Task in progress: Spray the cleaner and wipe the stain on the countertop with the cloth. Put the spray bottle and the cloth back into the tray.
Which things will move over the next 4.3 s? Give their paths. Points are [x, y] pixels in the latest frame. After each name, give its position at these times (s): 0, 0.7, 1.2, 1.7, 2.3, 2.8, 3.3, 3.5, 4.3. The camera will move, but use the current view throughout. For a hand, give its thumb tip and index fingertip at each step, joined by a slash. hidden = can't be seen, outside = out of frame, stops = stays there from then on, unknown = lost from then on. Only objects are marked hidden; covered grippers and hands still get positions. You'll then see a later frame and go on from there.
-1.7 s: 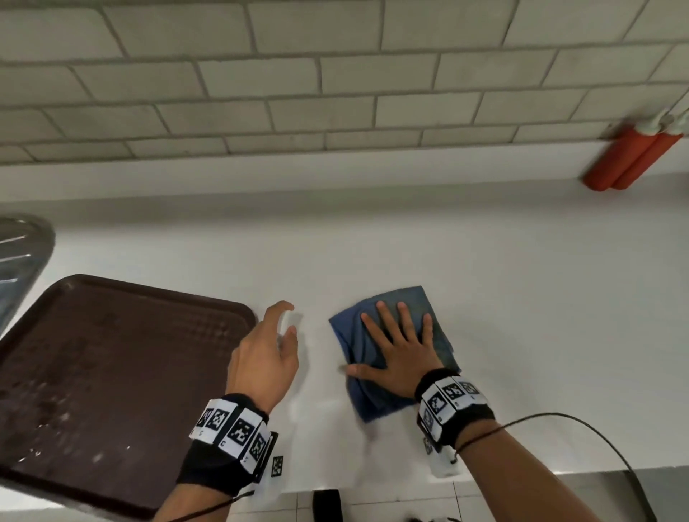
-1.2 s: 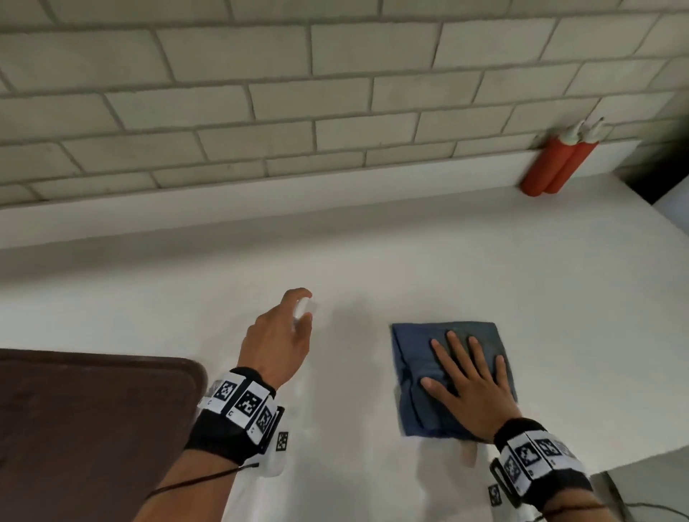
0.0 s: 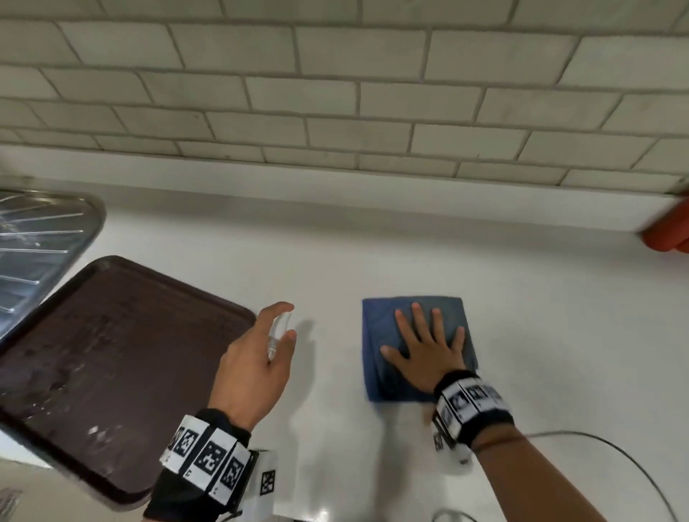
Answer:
blue cloth: [417, 347] [421, 397] [426, 467] [559, 481] [470, 494] [478, 509] [318, 449] [202, 395] [150, 367]
small clear spray bottle: [278, 336] [215, 371] [332, 399] [404, 470] [408, 513] [383, 513] [211, 446] [98, 415] [44, 324]
left hand: [290, 333]/[292, 307] [239, 369]/[245, 342] [346, 393]/[354, 363] [408, 455]/[415, 420] [413, 493]/[418, 459] [393, 489]/[395, 454] [243, 429]/[244, 396] [142, 399]/[139, 368] [72, 321]/[69, 294]
right hand: [384, 345]/[399, 310] [394, 395]/[413, 356] [391, 471]/[407, 422] [508, 467]/[525, 425] [479, 446]/[473, 399] [462, 464]/[463, 464] [307, 404]/[291, 391] [196, 356]/[186, 339] [183, 356]/[190, 335]

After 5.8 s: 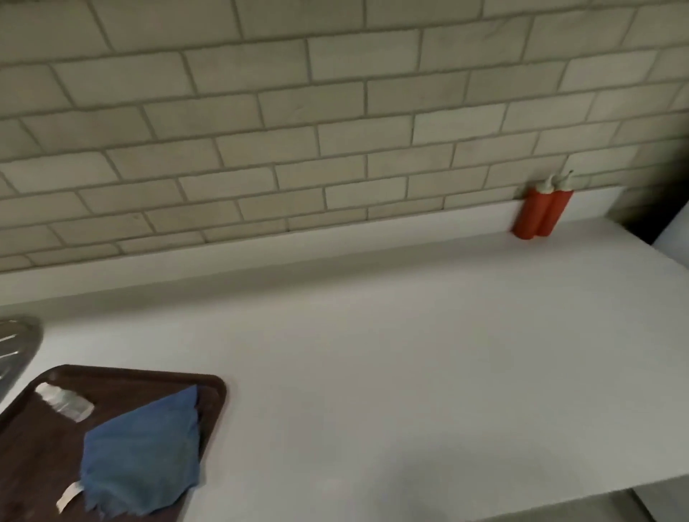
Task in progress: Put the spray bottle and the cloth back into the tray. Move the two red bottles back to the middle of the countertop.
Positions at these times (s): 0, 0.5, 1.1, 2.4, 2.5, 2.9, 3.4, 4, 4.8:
red squeeze bottle: [532, 211] [532, 211] [532, 211] [541, 208] [541, 209] [544, 211] [502, 234] [344, 296] [335, 235]
red squeeze bottle: [554, 209] [554, 209] [554, 209] [564, 202] [561, 204] [566, 207] [563, 218] [424, 264] [367, 238]

